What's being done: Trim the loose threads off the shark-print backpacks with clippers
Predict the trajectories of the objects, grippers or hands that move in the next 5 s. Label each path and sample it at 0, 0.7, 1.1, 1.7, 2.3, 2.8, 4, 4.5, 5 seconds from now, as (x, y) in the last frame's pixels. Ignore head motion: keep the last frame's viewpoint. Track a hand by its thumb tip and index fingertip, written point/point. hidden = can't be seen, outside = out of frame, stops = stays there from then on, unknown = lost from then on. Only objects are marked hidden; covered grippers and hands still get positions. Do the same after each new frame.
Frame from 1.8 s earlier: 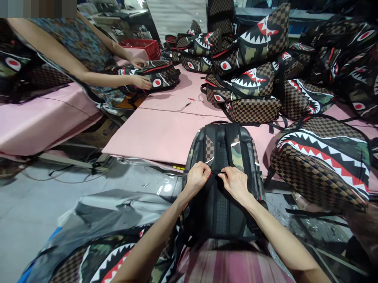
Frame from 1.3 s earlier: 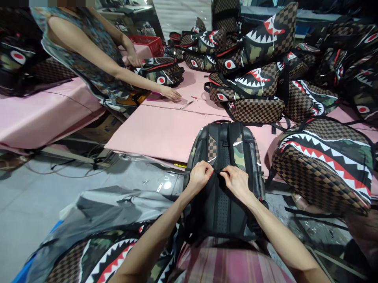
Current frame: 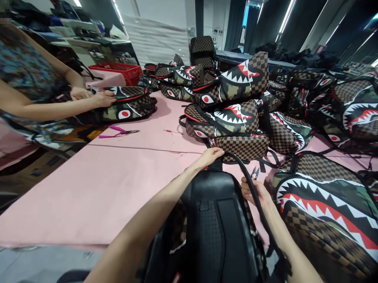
shark-print backpack with black padded back: (211, 234) (209, 230) (204, 228) (206, 228) (208, 222) stops
small black thread clippers: (255, 175) (237, 168) (237, 168) (230, 168) (228, 166) (228, 166) (229, 168) (228, 168) (231, 160)
left hand: (224, 154)/(224, 156) (219, 167)/(222, 168) (221, 169)/(219, 172) (217, 167)/(217, 163) (214, 163)/(211, 157) (214, 163)/(210, 158) (215, 164)/(210, 159) (214, 164)/(210, 159) (214, 163)/(213, 160)
right hand: (246, 175)/(242, 175) (233, 168)/(231, 165) (235, 168)/(233, 170) (231, 171)/(232, 168) (230, 169)/(230, 166) (230, 169)/(230, 166) (230, 169)/(229, 168) (229, 170)/(229, 169) (230, 161)/(231, 162)

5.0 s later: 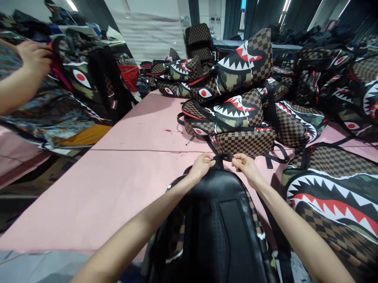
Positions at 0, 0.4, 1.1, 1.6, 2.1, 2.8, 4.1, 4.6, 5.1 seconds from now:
shark-print backpack with black padded back: (210, 230) (210, 232) (210, 230) (210, 232) (210, 233) (207, 238) outside outside outside
small black thread clippers: (232, 159) (233, 168) (231, 166) (231, 167) (231, 167) (242, 186) (332, 273) outside (289, 242)
left hand: (215, 162)/(213, 159) (223, 165)/(222, 166) (221, 160)/(221, 162) (220, 160)/(219, 164) (222, 159)/(220, 163) (228, 156)/(232, 146) (241, 170)/(234, 174) (272, 248)/(260, 244) (260, 250)/(245, 260)
right hand: (231, 160)/(233, 160) (235, 171)/(234, 168) (232, 169)/(230, 166) (233, 170)/(231, 167) (233, 170)/(230, 169) (241, 180)/(235, 170) outside outside (272, 253)/(276, 255)

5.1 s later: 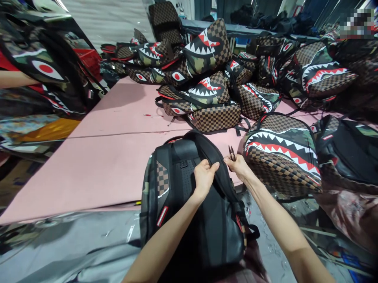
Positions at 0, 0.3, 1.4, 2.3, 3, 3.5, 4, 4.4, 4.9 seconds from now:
shark-print backpack with black padded back: (193, 206) (193, 204) (185, 199) (181, 182) (180, 186) (182, 187) (176, 190) (170, 191) (165, 200)
small black thread clippers: (232, 154) (232, 154) (207, 138) (169, 132) (164, 140) (174, 136) (156, 132) (157, 129) (156, 129)
left hand: (219, 163)/(210, 171) (218, 163)/(211, 169) (134, 181)/(135, 165) (158, 143)/(160, 143) (150, 142)/(151, 147) (145, 181)/(131, 162) (106, 163)/(119, 159) (102, 169)/(120, 171) (84, 205)/(105, 206)
right hand: (222, 160)/(227, 164) (222, 159)/(226, 164) (193, 139)/(190, 141) (163, 135)/(167, 131) (160, 143)/(162, 141) (167, 141)/(165, 135) (154, 136)/(151, 134) (153, 135)/(163, 137) (151, 134)/(161, 136)

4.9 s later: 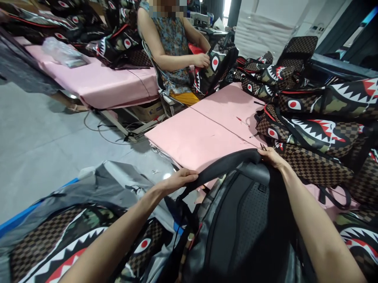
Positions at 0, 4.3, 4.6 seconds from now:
shark-print backpack with black padded back: (245, 226) (247, 241) (250, 241)
small black thread clippers: (263, 149) outside outside
right hand: (258, 151)/(259, 155) (314, 274)/(311, 278) (320, 280)/(312, 280)

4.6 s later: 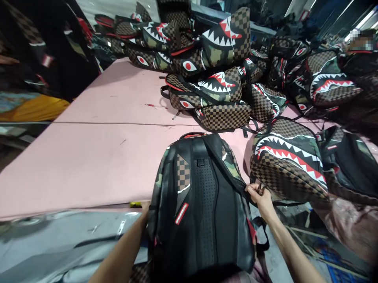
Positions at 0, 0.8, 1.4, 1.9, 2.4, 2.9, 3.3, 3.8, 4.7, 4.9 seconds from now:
shark-print backpack with black padded back: (202, 206) (210, 214) (217, 216) (218, 219) (215, 223) (216, 225) (214, 225) (205, 214) (206, 219) (205, 212)
small black thread clippers: (260, 189) (263, 178) (263, 183) (264, 188) (245, 197) (248, 197) (254, 191) stops
small white cloth scrap: hidden hidden (238, 165) (245, 199) (220, 177) (222, 194) (209, 247) (145, 207) hidden hidden
right hand: (248, 188)/(246, 191) (252, 181)/(246, 182) (255, 183)/(254, 188) (256, 188)/(249, 186) (235, 197)/(241, 203) (236, 198)/(244, 203) (243, 193)/(243, 190) (242, 191)/(243, 188) (244, 196)/(243, 191) (244, 194)/(243, 190)

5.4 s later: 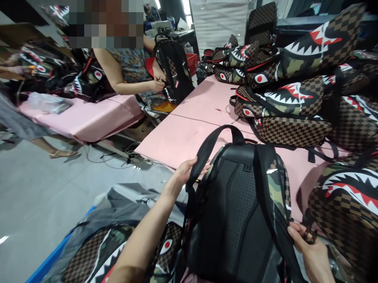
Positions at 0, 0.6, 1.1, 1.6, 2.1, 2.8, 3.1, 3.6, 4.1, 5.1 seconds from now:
small black thread clippers: (309, 234) (326, 267) (259, 259) (212, 197) (233, 184) (259, 209) (265, 212) (263, 226) (247, 183) (247, 182)
left hand: (198, 159)/(207, 160) (193, 162)/(202, 161) (209, 204)/(210, 194) (205, 192)/(206, 192) (197, 200)/(206, 191) (248, 167)/(241, 168) (240, 172)/(244, 173) (236, 193)/(239, 197) (232, 191)/(235, 190) (231, 185)/(232, 183)
right hand: (288, 229)/(290, 226) (302, 254)/(304, 244) (252, 261)/(256, 240) (215, 201)/(218, 200) (226, 183)/(229, 180) (262, 197)/(256, 200) (264, 199)/(260, 199) (268, 216)/(254, 208) (245, 187)/(246, 182) (242, 185)/(244, 185)

